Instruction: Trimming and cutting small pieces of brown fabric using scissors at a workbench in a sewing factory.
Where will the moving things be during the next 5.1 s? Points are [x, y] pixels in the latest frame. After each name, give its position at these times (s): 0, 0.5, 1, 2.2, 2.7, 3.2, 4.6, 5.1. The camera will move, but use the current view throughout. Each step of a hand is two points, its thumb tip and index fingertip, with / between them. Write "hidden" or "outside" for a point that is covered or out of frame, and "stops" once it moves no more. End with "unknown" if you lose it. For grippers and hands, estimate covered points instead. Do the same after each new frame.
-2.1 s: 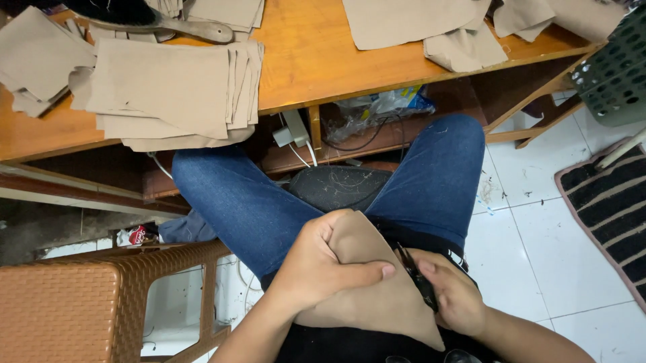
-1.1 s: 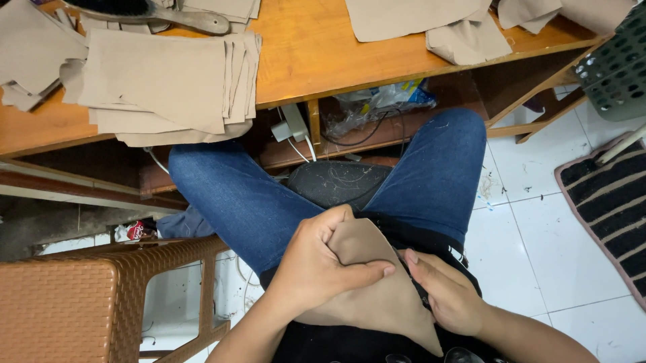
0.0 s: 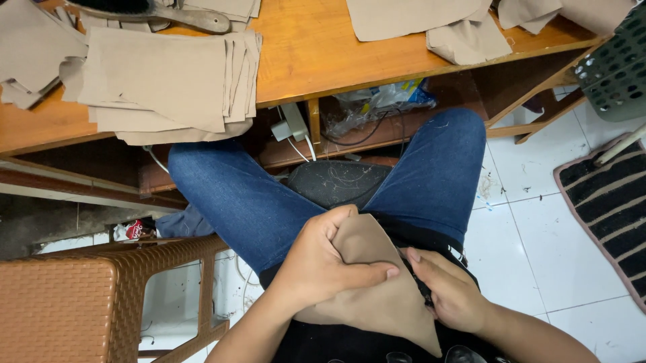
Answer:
black thread snips: [420, 282] [419, 283] [419, 283] [419, 283] [420, 282] [419, 279] [420, 276] [413, 262]
left hand: [397, 270]/[366, 251] [394, 269]/[362, 250] [395, 269]/[365, 250] [396, 268]/[366, 249] [397, 270]/[369, 248] [399, 268]/[363, 250] [402, 273]/[374, 247] [403, 274]/[379, 247]
right hand: [418, 254]/[393, 255] [410, 250]/[384, 281] [412, 249]/[393, 285] [410, 249]/[385, 279] [411, 247]/[388, 271] [412, 245]/[383, 276] [410, 243]/[385, 277] [412, 241]/[395, 280]

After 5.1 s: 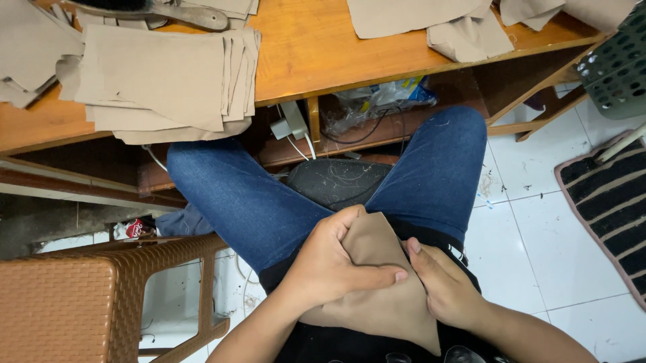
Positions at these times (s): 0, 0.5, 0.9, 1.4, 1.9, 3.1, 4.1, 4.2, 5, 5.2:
black thread snips: [413, 262] [411, 258] [411, 253] [414, 256] [414, 253] [416, 254] [414, 249] stops
left hand: [404, 275]/[379, 248] [403, 275]/[377, 249] [387, 235]/[375, 244] [392, 235]/[363, 258] [394, 237]/[352, 258] [400, 241]/[371, 260] [401, 243]/[384, 255] stops
right hand: [412, 241]/[395, 280] [411, 241]/[397, 282] [415, 236]/[411, 282] [415, 233]/[415, 275] [415, 232]/[409, 277] [418, 232]/[401, 267] [415, 228]/[407, 275] [415, 228]/[407, 275] [416, 226]/[411, 270] [415, 227]/[409, 270]

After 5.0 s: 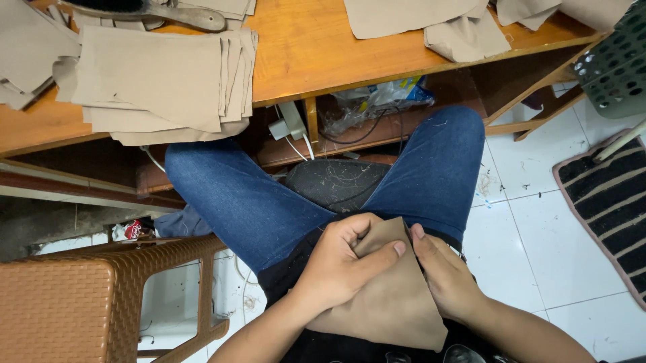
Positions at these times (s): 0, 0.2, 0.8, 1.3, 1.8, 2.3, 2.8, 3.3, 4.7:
small brown fabric piece: [388, 290] [387, 291] [387, 292] [349, 269] [303, 253] [298, 237] [301, 248] [348, 247] [371, 268]
black thread snips: [413, 246] [413, 246] [416, 245] [407, 254] [398, 241] [400, 226] [419, 237] [466, 228] [463, 286]
left hand: [402, 245]/[378, 258] [402, 245]/[382, 257] [403, 246]/[382, 258] [349, 210]/[340, 225] [247, 187]/[254, 191] [213, 198]/[234, 209] [214, 222]/[233, 234] [305, 286]/[328, 213] [360, 264]/[355, 227]
right hand: [415, 226]/[409, 269] [414, 227]/[408, 269] [420, 223]/[398, 256] [379, 270]/[392, 267] [364, 248]/[373, 258] [366, 222]/[380, 240] [386, 235]/[388, 235] [428, 221]/[423, 216] [409, 285]/[455, 298]

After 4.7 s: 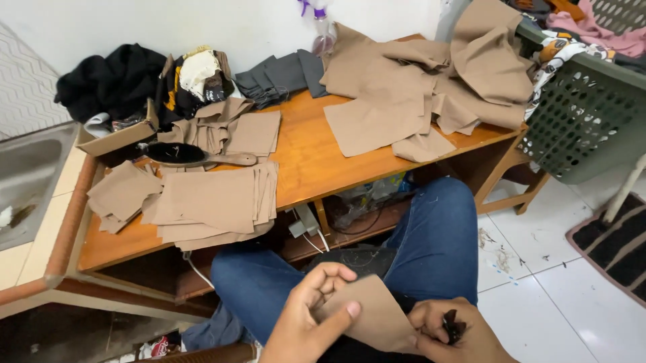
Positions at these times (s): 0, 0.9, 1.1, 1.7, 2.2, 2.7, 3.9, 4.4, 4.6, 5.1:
small brown fabric piece: [373, 315] [406, 352] [407, 352] [411, 352] [398, 341] [408, 344] [410, 354] [415, 353] stops
black thread snips: [452, 327] [450, 296] [457, 287] [463, 283] [456, 308] [462, 304] [447, 306] [483, 273] [467, 287] [448, 297]
left hand: [360, 303]/[355, 281] [398, 323]/[394, 334] [396, 324]/[403, 329] [391, 315]/[394, 327] [372, 299]/[381, 309] [397, 326]/[381, 319] [403, 323]/[399, 331] [396, 322]/[386, 335] [400, 322]/[392, 333] [406, 325]/[392, 337]
right hand: [411, 333]/[447, 337] [406, 312]/[447, 315] [407, 301]/[449, 309] [413, 291]/[453, 305] [415, 332]/[458, 327] [425, 314]/[460, 322] [413, 320]/[447, 321] [439, 287]/[476, 296] [434, 299]/[463, 304] [411, 315]/[448, 314]

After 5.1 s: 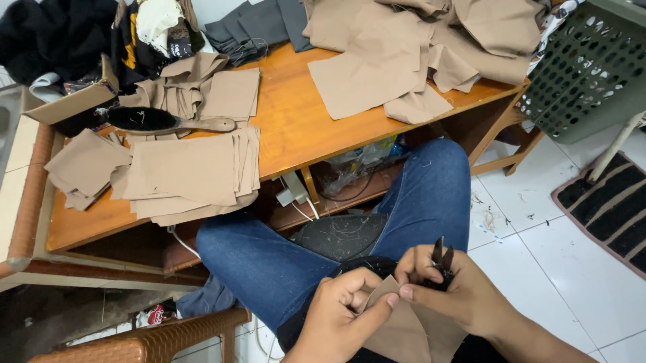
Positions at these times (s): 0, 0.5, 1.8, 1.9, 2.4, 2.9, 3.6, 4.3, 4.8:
small brown fabric piece: [407, 328] [407, 325] [402, 322] [395, 319] [399, 320] [399, 321] [400, 321] stops
black thread snips: [440, 266] [499, 230] [442, 267] [434, 284] [425, 320] [424, 322] [423, 323] [427, 321] [429, 317]
left hand: [396, 296]/[381, 309] [387, 294]/[372, 310] [381, 282]/[387, 299] [375, 278]/[385, 290] [379, 279]/[386, 283] [381, 281]/[387, 284] [384, 282]/[390, 287] [387, 283]/[393, 289] [389, 284]/[394, 289]
right hand: [401, 285]/[440, 283] [453, 236]/[492, 249] [443, 257]/[439, 280] [442, 258]/[426, 291] [411, 285]/[390, 333] [410, 284]/[403, 332] [408, 284]/[408, 330] [409, 281]/[386, 326] [413, 279]/[398, 326]

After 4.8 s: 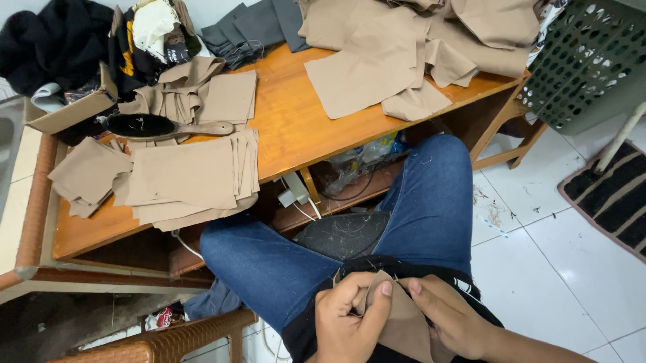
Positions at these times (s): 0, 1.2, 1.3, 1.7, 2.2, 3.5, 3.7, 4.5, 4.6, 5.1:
small brown fabric piece: [403, 323] [403, 326] [402, 325] [402, 324] [398, 325] [392, 315] [382, 301] stops
black thread snips: [427, 317] [426, 288] [428, 285] [426, 278] [422, 286] [426, 285] [424, 295] [434, 283] [433, 281] [407, 289]
left hand: [387, 284]/[392, 289] [388, 283]/[391, 286] [387, 283]/[389, 292] [392, 281]/[389, 275] [371, 267]/[382, 276] [375, 279]/[377, 280] [354, 269]/[356, 275] [396, 299]/[358, 282] [397, 300]/[358, 283] [388, 290]/[346, 282]
right hand: [410, 279]/[397, 326] [394, 292]/[399, 296] [394, 289]/[398, 295] [396, 283]/[397, 286] [393, 289]/[392, 291] [401, 290]/[403, 301] [400, 304]/[406, 310] [404, 282]/[404, 298] [406, 281]/[404, 295] [412, 278]/[410, 315]

